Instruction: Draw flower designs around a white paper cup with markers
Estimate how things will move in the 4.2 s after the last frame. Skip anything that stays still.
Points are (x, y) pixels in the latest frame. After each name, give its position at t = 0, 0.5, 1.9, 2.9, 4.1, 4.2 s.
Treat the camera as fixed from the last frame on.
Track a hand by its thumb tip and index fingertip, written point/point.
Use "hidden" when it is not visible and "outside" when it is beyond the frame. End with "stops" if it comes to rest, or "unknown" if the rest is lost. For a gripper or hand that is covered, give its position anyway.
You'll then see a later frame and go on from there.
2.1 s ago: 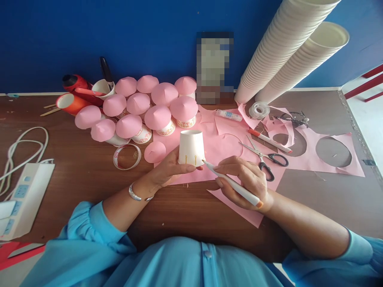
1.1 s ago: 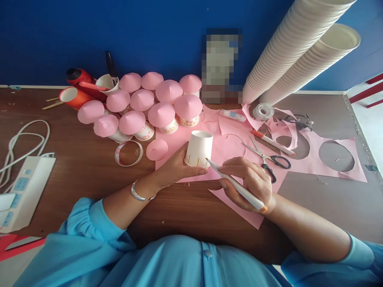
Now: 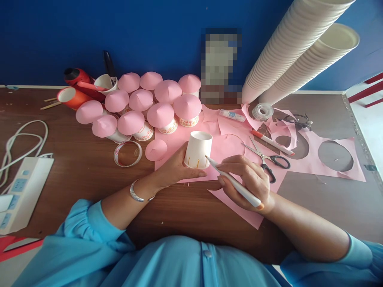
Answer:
white paper cup with drawn flower stems: (198, 150) (198, 149) (198, 150) (198, 149) (205, 159) (207, 161)
white marker with ochre end: (235, 183) (235, 183) (234, 183) (234, 188) (238, 154) (234, 149)
right hand: (222, 173)/(217, 170) (221, 172)/(217, 170) (221, 172)/(217, 170) (220, 178)/(215, 175) (226, 157)/(227, 136) (227, 155)/(226, 132)

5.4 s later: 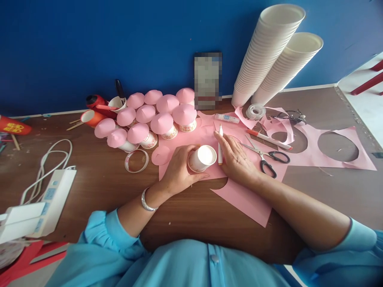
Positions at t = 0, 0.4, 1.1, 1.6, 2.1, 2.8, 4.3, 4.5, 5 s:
white paper cup with drawn flower stems: (202, 158) (192, 208) (192, 208) (192, 208) (192, 208) (192, 208) (210, 134) stops
white marker with ochre end: (220, 145) (221, 145) (231, 154) (234, 147) (229, 151) (215, 142) (226, 150) stops
ochre marker cap: hidden hidden (196, 142) (199, 145) (203, 151) (196, 142) hidden hidden (214, 148)
white marker with red end: (272, 140) (272, 140) (272, 140) (272, 140) (272, 140) (272, 140) hidden hidden (240, 150)
red marker cap: (253, 132) (253, 132) (253, 132) (253, 132) (253, 132) (253, 132) (253, 132) (247, 137) (233, 150)
left hand: (209, 175)/(198, 149) (185, 151)/(190, 142) (201, 144)/(199, 143) (205, 149)/(199, 144) (208, 153)/(203, 150) (205, 151)/(203, 137) (218, 144)/(210, 118) (215, 147)/(206, 118) (202, 153)/(197, 130)
right hand: (225, 156)/(214, 131) (227, 153)/(213, 131) (218, 154)/(212, 141) (222, 144)/(223, 148) (216, 151)/(215, 151) (221, 143)/(217, 141) (262, 131)/(261, 130) (254, 137)/(247, 127) (245, 146)/(242, 152)

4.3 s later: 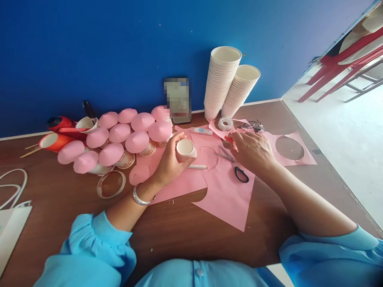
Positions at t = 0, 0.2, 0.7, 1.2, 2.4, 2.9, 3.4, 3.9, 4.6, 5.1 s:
white paper cup with drawn flower stems: (186, 150) (186, 150) (186, 150) (186, 150) (185, 151) (174, 158) (168, 170) (177, 165) (174, 157) (175, 156)
white marker with red end: hidden hidden (214, 161) (198, 173) (213, 144) (213, 146) (219, 158) (198, 161) (206, 156) (211, 185)
red marker cap: (229, 140) (224, 145) (210, 161) (179, 175) (184, 173) stops
left hand: (194, 158)/(184, 135) (192, 161)/(181, 134) (180, 169)/(171, 148) (184, 172)/(182, 175) (193, 162)/(183, 140) (165, 148)/(183, 146) (173, 181)/(180, 157) (179, 170)/(193, 160) (184, 172)/(185, 153) (184, 171)/(182, 147)
right hand: (232, 141)/(232, 140) (225, 148)/(218, 139) (219, 157)/(217, 162) (197, 177)/(194, 175) (216, 143)/(216, 144) (217, 139)/(224, 148) (222, 146)/(226, 151) (196, 153)/(194, 155) (203, 152)/(206, 158) (197, 180)/(193, 181)

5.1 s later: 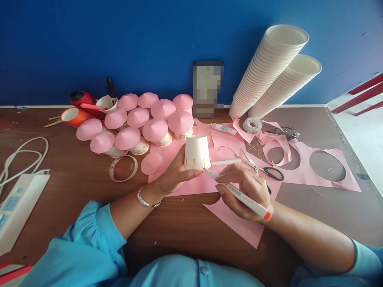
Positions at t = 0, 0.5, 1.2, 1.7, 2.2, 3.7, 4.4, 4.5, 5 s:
white marker with red end: (238, 195) (238, 197) (244, 187) stops
right hand: (219, 184)/(217, 185) (219, 184)/(216, 186) (220, 177)/(220, 177) (221, 177)/(218, 178) (220, 177)/(217, 178) (220, 174)/(218, 178) stops

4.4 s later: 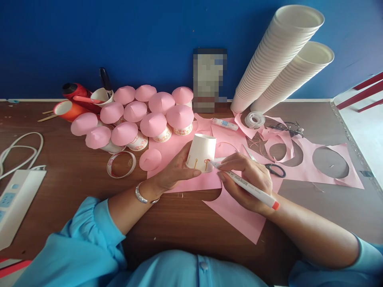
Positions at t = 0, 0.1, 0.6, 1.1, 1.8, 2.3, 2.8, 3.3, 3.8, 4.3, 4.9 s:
white marker with red end: (245, 186) (245, 186) (245, 186) (244, 186) (243, 187) (243, 188) (237, 160) (228, 162) (243, 188) (240, 187) (239, 186)
left hand: (204, 173)/(208, 144) (204, 174)/(207, 144) (203, 172)/(207, 144) (203, 172)/(205, 144) (203, 172)/(206, 141) (204, 173)/(206, 141) (198, 164)/(205, 140) (213, 178)/(212, 143) (205, 169)/(206, 141) stops
right hand: (221, 170)/(219, 173) (221, 170)/(220, 173) (221, 170)/(219, 173) (220, 171)/(219, 175) (221, 171)/(219, 176) (220, 172)/(219, 178) (210, 171)/(221, 142) (206, 172)/(211, 144) (225, 181)/(218, 173) (222, 174)/(218, 174) (221, 174)/(216, 173)

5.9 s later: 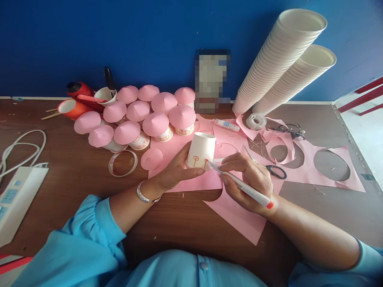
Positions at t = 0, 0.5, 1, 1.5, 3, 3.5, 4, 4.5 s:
white marker with red end: (241, 185) (241, 184) (241, 183) (240, 184) (240, 186) (242, 185) (241, 185) (234, 157)
left hand: (208, 172)/(209, 146) (208, 172)/(209, 146) (207, 169)/(208, 147) (207, 171)/(210, 143) (207, 170)/(209, 142) (207, 170)/(209, 144) (208, 171)/(209, 144) (203, 165)/(208, 143)
right hand: (223, 173)/(219, 171) (223, 172)/(220, 171) (224, 171)/(221, 170) (223, 172)/(220, 171) (223, 173)/(219, 174) (224, 171)/(220, 172) (223, 172)/(220, 172) (209, 171)/(220, 142)

